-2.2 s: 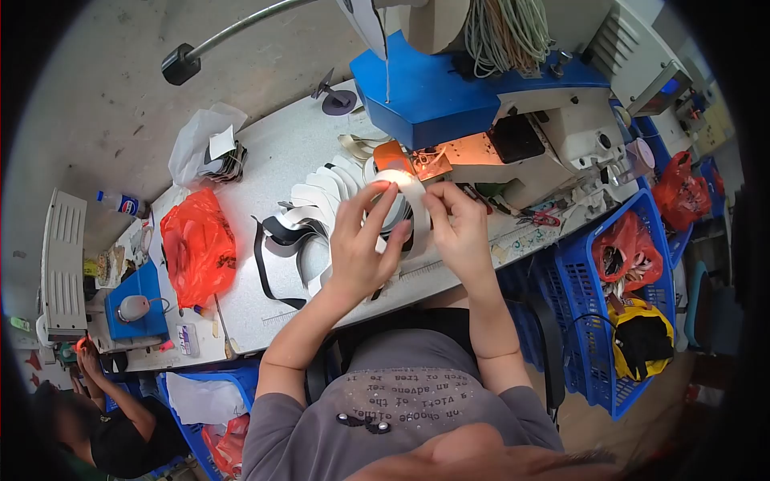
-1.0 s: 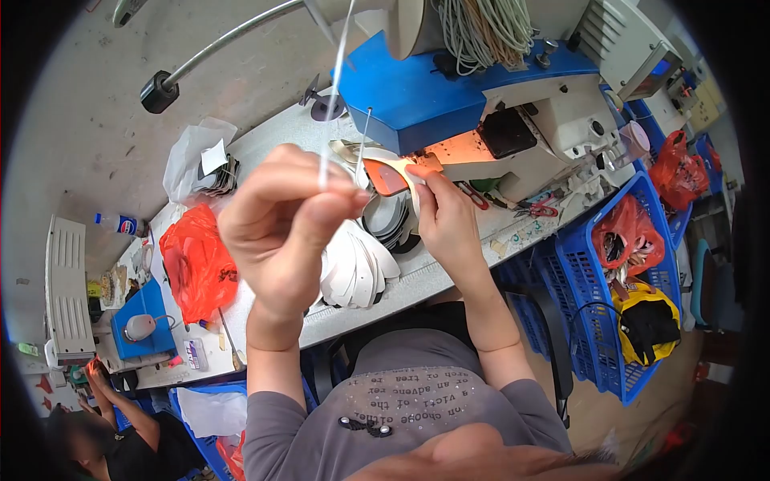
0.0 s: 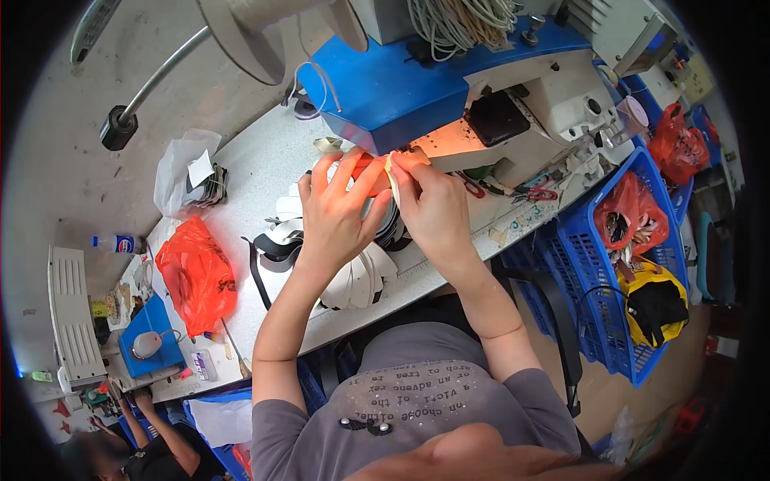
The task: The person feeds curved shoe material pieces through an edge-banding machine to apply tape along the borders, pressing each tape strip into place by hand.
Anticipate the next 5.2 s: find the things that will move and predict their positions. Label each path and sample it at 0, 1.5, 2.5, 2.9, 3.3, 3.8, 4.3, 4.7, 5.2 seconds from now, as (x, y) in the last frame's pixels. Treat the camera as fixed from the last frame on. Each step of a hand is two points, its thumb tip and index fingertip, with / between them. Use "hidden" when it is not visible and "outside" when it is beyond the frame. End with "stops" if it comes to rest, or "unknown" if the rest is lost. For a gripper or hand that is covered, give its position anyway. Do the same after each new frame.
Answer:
curved white shoe strip: (392, 178) (402, 181) (403, 179) (404, 172) (404, 167) (399, 173) (394, 167) (374, 157) hidden
left hand: (381, 193)/(380, 164) (391, 195)/(386, 170) (390, 192)/(383, 164) (391, 190)/(382, 165) (390, 189)/(383, 165) (387, 189)/(383, 166) (383, 191)/(384, 168) (366, 173)/(367, 153) (326, 221)/(305, 211)
right hand: (396, 171)/(396, 162) (408, 199)/(412, 168) (413, 192)/(409, 167) (419, 177)/(413, 159) (421, 169)/(413, 157) (410, 172)/(408, 157) (407, 172)/(405, 155) (406, 172)/(404, 156) (398, 228)/(394, 219)

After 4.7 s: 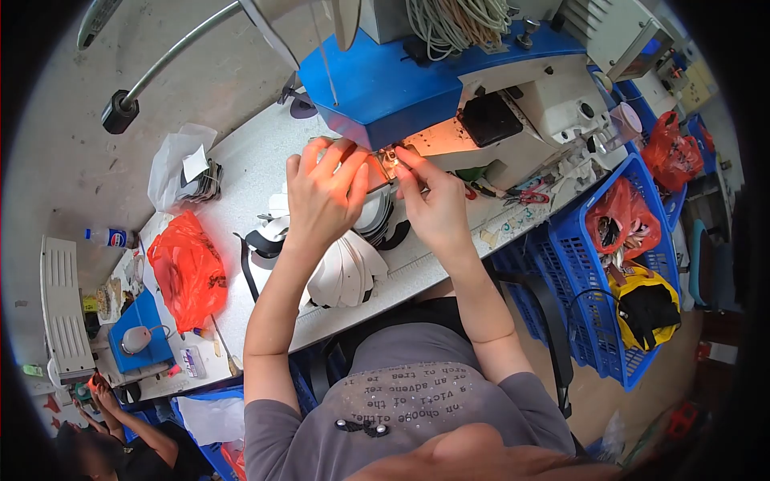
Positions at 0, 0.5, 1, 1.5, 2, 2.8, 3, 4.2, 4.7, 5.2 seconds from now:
curved white shoe strip: hidden hidden hidden (315, 239) (285, 241) (312, 256) (373, 238) (390, 187) (392, 189) (391, 171)
left hand: (359, 170)/(361, 150) (318, 218)/(298, 208) (315, 226)/(300, 214) (316, 226)/(303, 216) (277, 237)/(269, 229) (297, 242)/(284, 220) (389, 290)/(398, 267) (380, 208)/(381, 171) (377, 203)/(377, 165) (382, 198)/(375, 166)
right hand: (399, 169)/(397, 154) (390, 226)/(386, 217) (374, 243)/(372, 236) (338, 273)/(333, 253) (340, 270)/(332, 250) (359, 257)/(363, 236) (382, 231)/(369, 224) (398, 171)/(392, 158) (395, 170)/(395, 151) (393, 177)/(395, 155)

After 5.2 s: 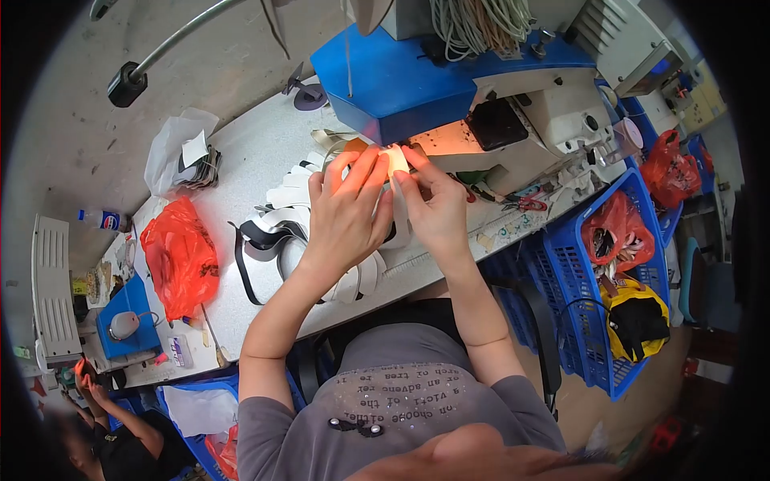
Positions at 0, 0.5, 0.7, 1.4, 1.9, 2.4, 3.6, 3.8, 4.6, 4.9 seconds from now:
curved white shoe strip: (396, 168) (397, 168) (401, 167) (402, 161) (397, 167) (390, 153) hidden hidden hidden hidden
curved white shoe strip: hidden hidden hidden hidden hidden hidden (363, 214) (406, 211) (397, 189) (397, 173)
left hand: (385, 194)/(381, 162) (385, 191)/(383, 162) (386, 189)/(384, 160) (387, 187)/(383, 159) (386, 184)/(382, 161) (375, 177)/(375, 158) (371, 262)/(376, 238) (390, 246)/(391, 219) (379, 196)/(380, 161) (382, 193)/(379, 160)
right hand: (398, 174)/(401, 153) (403, 178)/(402, 156) (412, 170)/(410, 153) (415, 160)/(407, 148) (408, 164)/(405, 150) (403, 165)/(401, 150) (372, 211)/(367, 216) (406, 181)/(404, 170) (401, 164)/(400, 149) (398, 169)/(403, 150)

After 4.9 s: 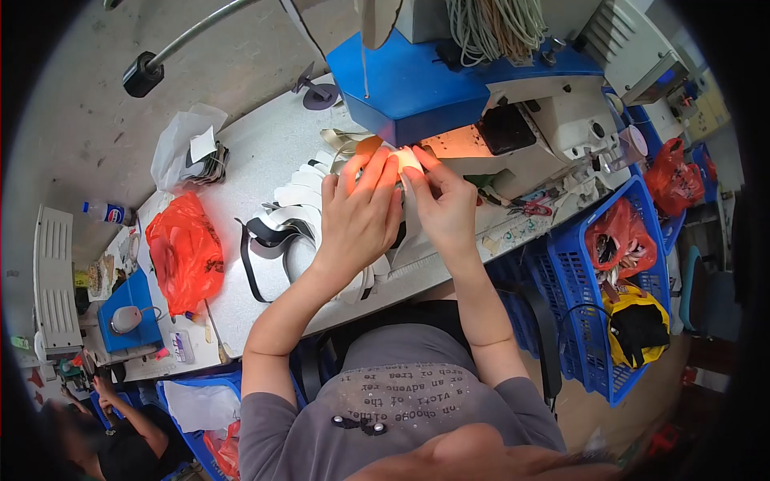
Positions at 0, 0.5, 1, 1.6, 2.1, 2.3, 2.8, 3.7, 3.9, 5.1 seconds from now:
curved white shoe strip: (408, 174) (405, 169) (410, 162) (409, 169) (405, 163) (402, 154) hidden hidden hidden hidden
curved white shoe strip: hidden hidden hidden hidden hidden hidden (317, 192) (417, 208) (414, 190) (406, 190)
left hand: (392, 194)/(390, 161) (396, 194)/(392, 166) (398, 182)/(395, 162) (397, 182)/(395, 162) (395, 187)/(393, 165) (387, 178)/(389, 157) (324, 192)/(306, 193) (403, 248)/(403, 219) (401, 217)/(398, 184) (386, 199)/(393, 166)
right hand: (409, 171)/(413, 151) (409, 178)/(412, 159) (422, 164)/(416, 150) (423, 161)/(418, 151) (416, 166)/(413, 153) (415, 166)/(413, 153) (405, 203)/(403, 193) (413, 190)/(411, 181) (420, 186)/(419, 171) (414, 173)/(410, 154)

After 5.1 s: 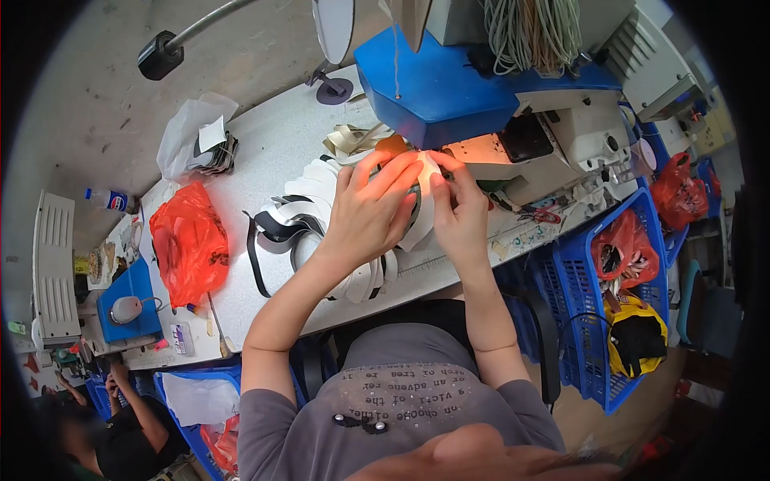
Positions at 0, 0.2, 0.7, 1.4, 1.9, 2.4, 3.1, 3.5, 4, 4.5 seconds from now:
curved white shoe strip: (425, 192) (425, 189) (427, 174) (430, 179) (434, 165) (433, 177) (422, 156) (351, 140) hidden hidden
curved white shoe strip: hidden hidden hidden hidden hidden hidden hidden hidden (334, 215) (406, 235)
left hand: (404, 200)/(414, 167) (403, 198)/(416, 168) (410, 191)/(412, 163) (415, 187)/(413, 163) (416, 186)/(415, 164) (413, 185)/(415, 162) (407, 180)/(409, 159) (349, 148)/(343, 141) (336, 203)/(325, 200) (402, 271)/(399, 263)
right hand: (434, 176)/(431, 156) (433, 175)/(433, 153) (429, 178)/(433, 153) (437, 183)/(437, 156) (450, 166)/(441, 152) (446, 164)/(441, 151) (439, 167)/(436, 156) (437, 185)/(434, 173) (404, 234)/(402, 227) (401, 216)/(391, 211)

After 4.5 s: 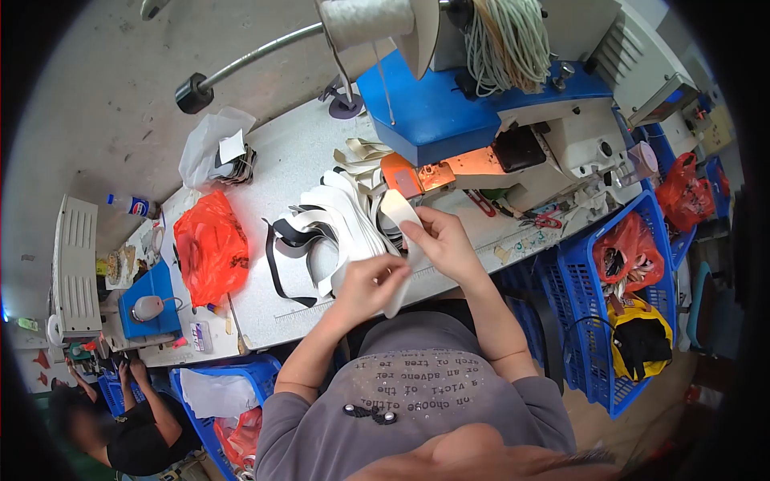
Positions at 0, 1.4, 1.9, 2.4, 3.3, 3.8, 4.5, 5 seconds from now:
curved white shoe strip: (409, 240) (424, 196) (426, 187) (431, 182) (428, 188) (425, 180) hidden hidden
left hand: (406, 273)/(404, 266) (411, 209)/(412, 180) (414, 203)/(412, 178) (419, 200)/(415, 176) (416, 196)/(415, 177) (412, 198)/(415, 178) (345, 197)/(333, 205) (351, 224)/(340, 229)
right hand: (403, 223)/(396, 219) (430, 187)/(432, 170) (429, 192)/(431, 173) (439, 184)/(433, 172) (440, 180)/(436, 167) (433, 183)/(433, 169) (428, 209)/(425, 199) (406, 234)/(404, 228)

